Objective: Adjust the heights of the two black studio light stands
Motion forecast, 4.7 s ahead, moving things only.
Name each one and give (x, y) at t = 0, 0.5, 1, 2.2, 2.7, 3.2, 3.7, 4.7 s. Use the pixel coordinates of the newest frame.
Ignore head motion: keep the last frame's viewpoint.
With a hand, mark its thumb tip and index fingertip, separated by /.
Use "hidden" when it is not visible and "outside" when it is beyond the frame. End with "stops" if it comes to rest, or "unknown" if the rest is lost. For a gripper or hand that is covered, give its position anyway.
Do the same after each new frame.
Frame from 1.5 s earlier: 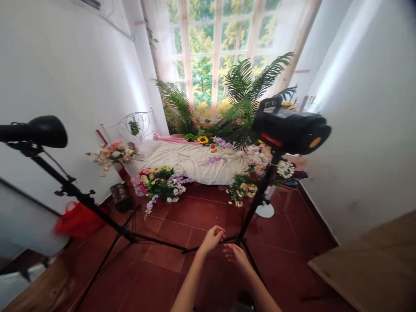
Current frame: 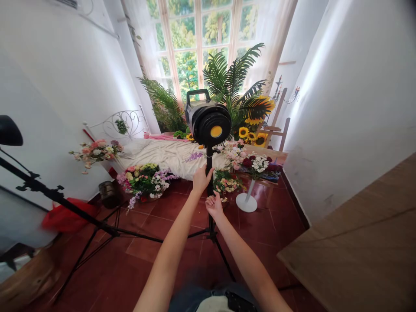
black light stand with LED spotlight: (209, 168) (209, 167) (210, 168) (211, 170) (209, 163) (210, 139) (209, 145) (209, 144)
left hand: (213, 169)/(208, 167) (213, 169)/(208, 166) (213, 169)/(208, 166) (204, 183)/(203, 176) (214, 179)/(213, 178) (216, 173)/(213, 178) stops
right hand: (214, 191)/(216, 201) (213, 195)/(218, 198) (213, 197)/(217, 199) (209, 181)/(215, 172) (203, 171)/(205, 168) (200, 141)/(202, 138) (211, 161)/(213, 157) (214, 193)/(216, 193)

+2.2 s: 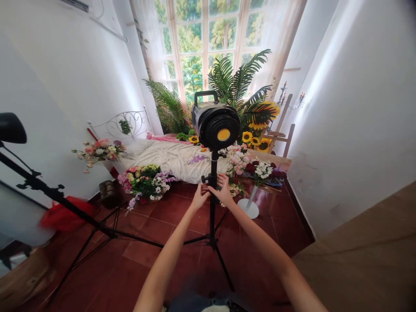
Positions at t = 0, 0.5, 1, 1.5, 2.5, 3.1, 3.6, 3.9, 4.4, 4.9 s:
black light stand with LED spotlight: (214, 174) (212, 168) (214, 143) (213, 148) stops
left hand: (208, 189)/(207, 181) (218, 185)/(217, 183) (220, 178)/(217, 184) stops
right hand: (213, 188)/(220, 178) (207, 177)/(209, 174) (206, 146)/(208, 143) (216, 167)/(218, 163) (218, 200)/(220, 200) (218, 196)/(219, 201) (219, 199)/(218, 199) (219, 197)/(217, 203) (215, 197)/(219, 202) (221, 196)/(216, 201)

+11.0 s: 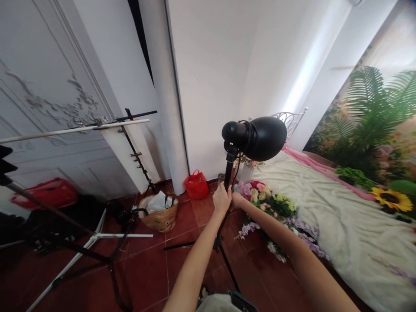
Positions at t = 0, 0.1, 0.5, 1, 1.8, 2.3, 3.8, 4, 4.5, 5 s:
black light stand with dome reflector lamp: (228, 178) (228, 179) (227, 179) (229, 179) (226, 182) (232, 151) stops
left hand: (230, 187)/(225, 183) (230, 187)/(225, 183) (231, 187)/(226, 183) (233, 187)/(228, 183) (227, 208)/(225, 199) (231, 193)/(228, 198) stops
right hand: (230, 205)/(228, 201) (230, 207)/(228, 203) (232, 214)/(230, 200) unknown

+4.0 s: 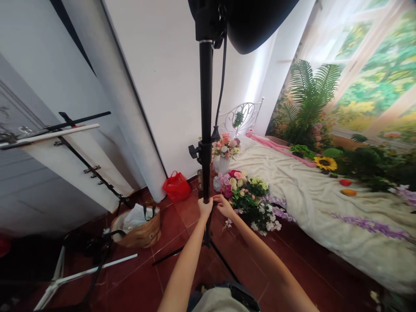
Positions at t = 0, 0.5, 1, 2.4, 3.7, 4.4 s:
right hand: (219, 206)/(214, 198) (216, 203)/(215, 198) (219, 207)/(215, 200) (207, 194)/(209, 194) (216, 203)/(213, 204) (217, 202)/(215, 207)

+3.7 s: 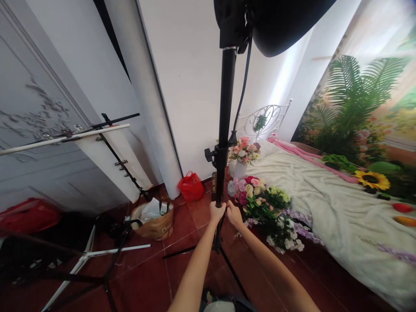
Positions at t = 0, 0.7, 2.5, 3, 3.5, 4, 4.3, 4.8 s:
black light stand with dome reflector lamp: (222, 157) (221, 156) (307, 311) stops

